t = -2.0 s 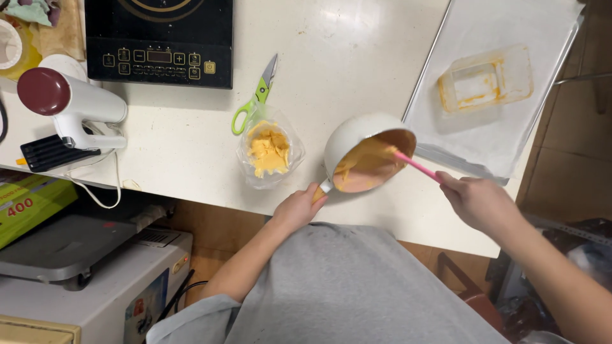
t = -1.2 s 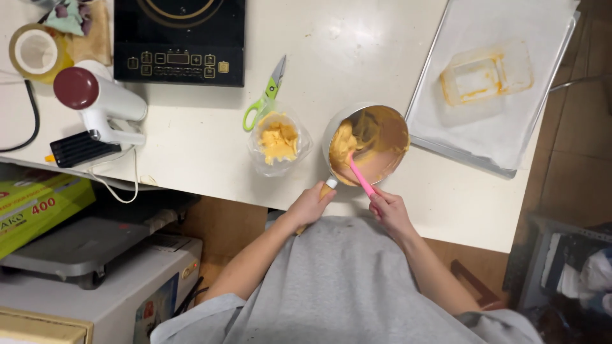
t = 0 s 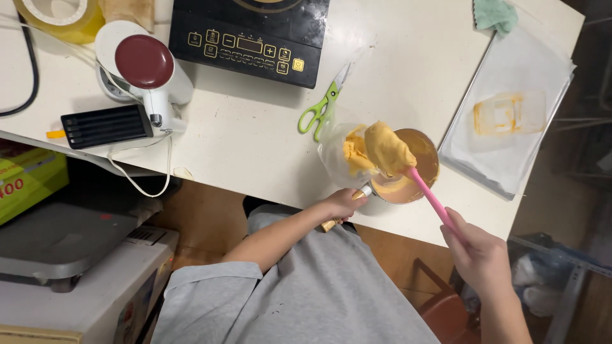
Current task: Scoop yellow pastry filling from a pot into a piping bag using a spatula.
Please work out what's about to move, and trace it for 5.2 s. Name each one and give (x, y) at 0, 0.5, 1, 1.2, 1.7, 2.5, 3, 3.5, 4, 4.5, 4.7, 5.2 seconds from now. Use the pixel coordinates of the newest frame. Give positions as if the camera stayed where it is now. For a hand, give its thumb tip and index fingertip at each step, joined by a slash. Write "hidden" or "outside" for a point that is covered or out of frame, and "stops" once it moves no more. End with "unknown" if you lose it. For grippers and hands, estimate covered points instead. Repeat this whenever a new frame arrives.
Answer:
pink silicone spatula: (417, 178) (402, 186) (391, 175) (389, 174) (375, 184) (429, 192) (374, 190) (414, 210) (440, 189) (433, 198) (426, 197) (415, 166)
left hand: (368, 200)/(362, 203) (364, 199)/(361, 203) (342, 182)/(349, 176) (329, 165)/(350, 169) (321, 159)/(369, 171) (327, 159)/(371, 168) (320, 156)/(371, 166) (321, 157)/(369, 162) (349, 184)/(358, 182) (329, 180)/(331, 177) (334, 196)/(334, 193) (321, 177)/(319, 172)
right hand: (445, 233)/(449, 212) (417, 232)/(421, 216) (415, 228)/(417, 211) (422, 221)/(419, 200) (406, 245)/(395, 204) (470, 251)/(460, 228) (398, 233)/(388, 221) (459, 248)/(443, 244) (469, 241)/(454, 227) (450, 238)/(438, 232) (450, 232)/(443, 231) (441, 198)/(435, 202)

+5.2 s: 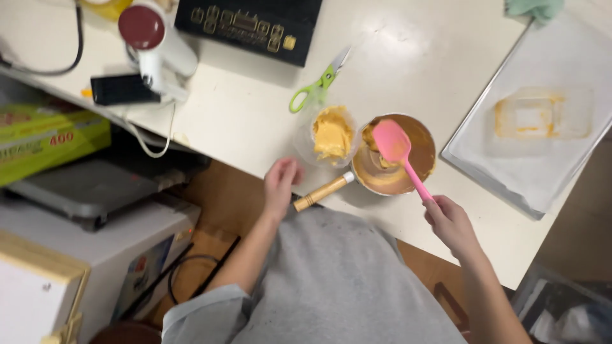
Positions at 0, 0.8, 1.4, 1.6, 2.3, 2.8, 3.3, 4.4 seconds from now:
pink silicone spatula: (409, 169) (403, 171) (396, 178) stops
clear piping bag with yellow filling: (329, 135) (329, 135) (329, 135) (321, 137) (317, 137) (317, 142) stops
left hand: (297, 165)/(299, 161) (290, 149)/(303, 150) (293, 163)/(298, 151) (295, 167)/(295, 157) (293, 172)/(290, 169) (287, 176)/(288, 176) (291, 165)/(288, 172) (294, 171)/(299, 167)
right hand: (427, 204)/(423, 209) (421, 201)/(415, 207) (351, 177)/(348, 165) (336, 171)/(337, 164) (338, 176)/(339, 174) (328, 176)/(329, 181) (331, 173)/(326, 173) (325, 189)/(327, 172)

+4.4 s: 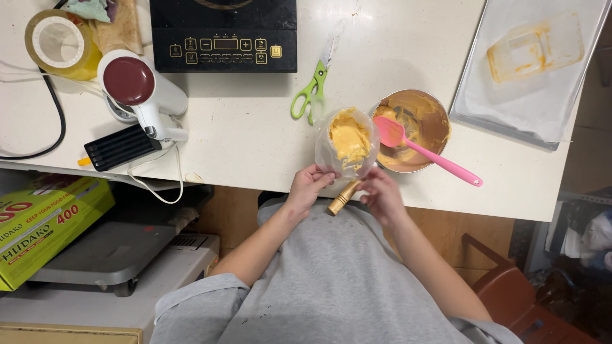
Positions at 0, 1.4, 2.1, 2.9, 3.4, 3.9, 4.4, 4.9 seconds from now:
white saucepan with wooden handle: (409, 131) (409, 131) (414, 135) (410, 128) (409, 127) (422, 133) (437, 144) (443, 133)
pink silicone spatula: (425, 152) (425, 152) (425, 152) (425, 152) (444, 142) (464, 147) (450, 138) (479, 105)
clear piping bag with yellow filling: (347, 141) (347, 147) (361, 141) stops
left hand: (333, 175)/(335, 169) (333, 183)/(332, 181) (358, 209)/(352, 192) (373, 190)/(366, 194) (380, 182)/(373, 186) (402, 185)/(393, 188) (400, 200)/(394, 190) (401, 191)/(394, 180)
right hand: (367, 183)/(363, 166) (374, 173)/(367, 174) (421, 188)/(442, 165) (419, 165)/(414, 175) (499, 160)/(494, 157) (501, 174)/(505, 173) (483, 143)/(469, 135) (530, 124)/(526, 116)

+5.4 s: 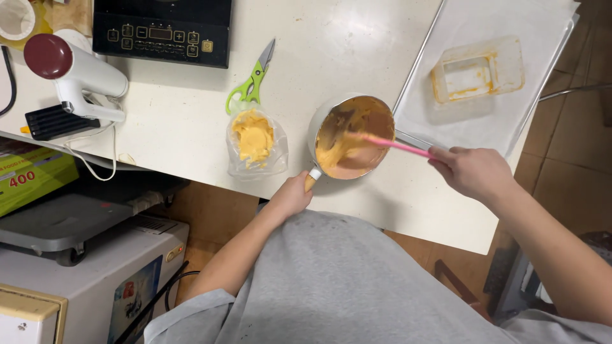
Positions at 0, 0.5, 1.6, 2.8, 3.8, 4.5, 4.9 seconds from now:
white saucepan with wooden handle: (352, 137) (359, 128) (357, 116) (345, 117) stops
pink silicone spatula: (390, 143) (364, 162) (363, 147) (243, 133) (262, 160) (259, 193) (374, 187)
clear piping bag with yellow filling: (255, 140) (255, 140) (255, 140) (257, 145) (241, 143) (223, 143) (225, 141)
left hand: (310, 190)/(308, 181) (319, 187)/(316, 176) (335, 176)/(331, 167) (232, 142)/(262, 146) (218, 148)/(265, 161) (202, 144)/(256, 150) (221, 157)/(254, 160)
right hand: (430, 166)/(429, 157) (385, 179)/(383, 177) (373, 186)/(362, 181) (244, 149)/(243, 130) (267, 221)/(270, 184) (267, 269)/(267, 216) (377, 275)/(390, 240)

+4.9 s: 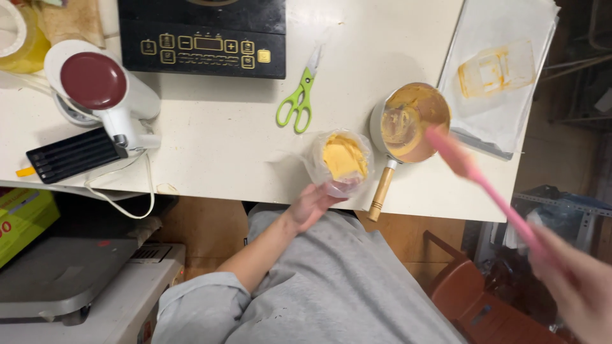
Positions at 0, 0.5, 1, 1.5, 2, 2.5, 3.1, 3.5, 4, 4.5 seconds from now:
white saucepan with wooden handle: (411, 122) (411, 122) (424, 126) (439, 129) (439, 137) (448, 146) (457, 150) (458, 151) (464, 149) (465, 148)
pink silicone spatula: (486, 186) (459, 146) (461, 147) (460, 120) (445, 109) (479, 141) (458, 138) (468, 154) (472, 157) (474, 158)
left hand: (321, 178)/(346, 175) (331, 195)/(332, 188) (404, 181)/(396, 188) (414, 186)/(398, 185) (405, 184)/(388, 177) (411, 187)/(400, 191) (428, 185)/(416, 198) (426, 182)/(415, 198) (433, 180)/(418, 192) (436, 180)/(416, 185)
right hand: (533, 263)/(529, 231) (484, 176)/(481, 175) (494, 155)/(498, 160) (484, 126)/(495, 139) (476, 111)/(474, 105) (522, 139)/(520, 134) (489, 146)/(480, 143) (515, 153)/(503, 147) (518, 154)/(493, 152) (511, 162)/(494, 153)

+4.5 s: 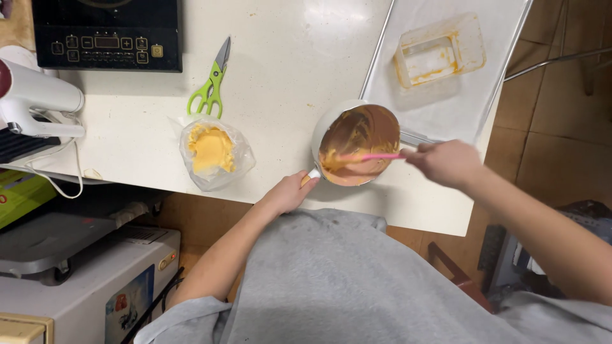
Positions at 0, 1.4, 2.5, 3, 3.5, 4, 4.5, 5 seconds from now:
white saucepan with wooden handle: (357, 143) (366, 125) (313, 117) stops
pink silicone spatula: (373, 156) (382, 156) (304, 159) (239, 150) (235, 155) (224, 165) (223, 182) (286, 208)
clear piping bag with yellow filling: (214, 152) (214, 152) (214, 152) (230, 146) (216, 145) (206, 150) (202, 149) (212, 150)
left hand: (317, 177)/(309, 182) (335, 173)/(326, 176) (279, 175)/(281, 166) (187, 167)/(232, 156) (187, 169)/(245, 158) (173, 165)/(240, 153) (166, 163)/(231, 146) (176, 162)/(237, 150)
right hand: (413, 163)/(401, 151) (408, 185)/(405, 173) (324, 194)/(316, 177) (267, 189)/(255, 167) (258, 205)/(249, 176) (247, 220)/(238, 179) (251, 243)/(232, 196) (305, 294)/(301, 240)

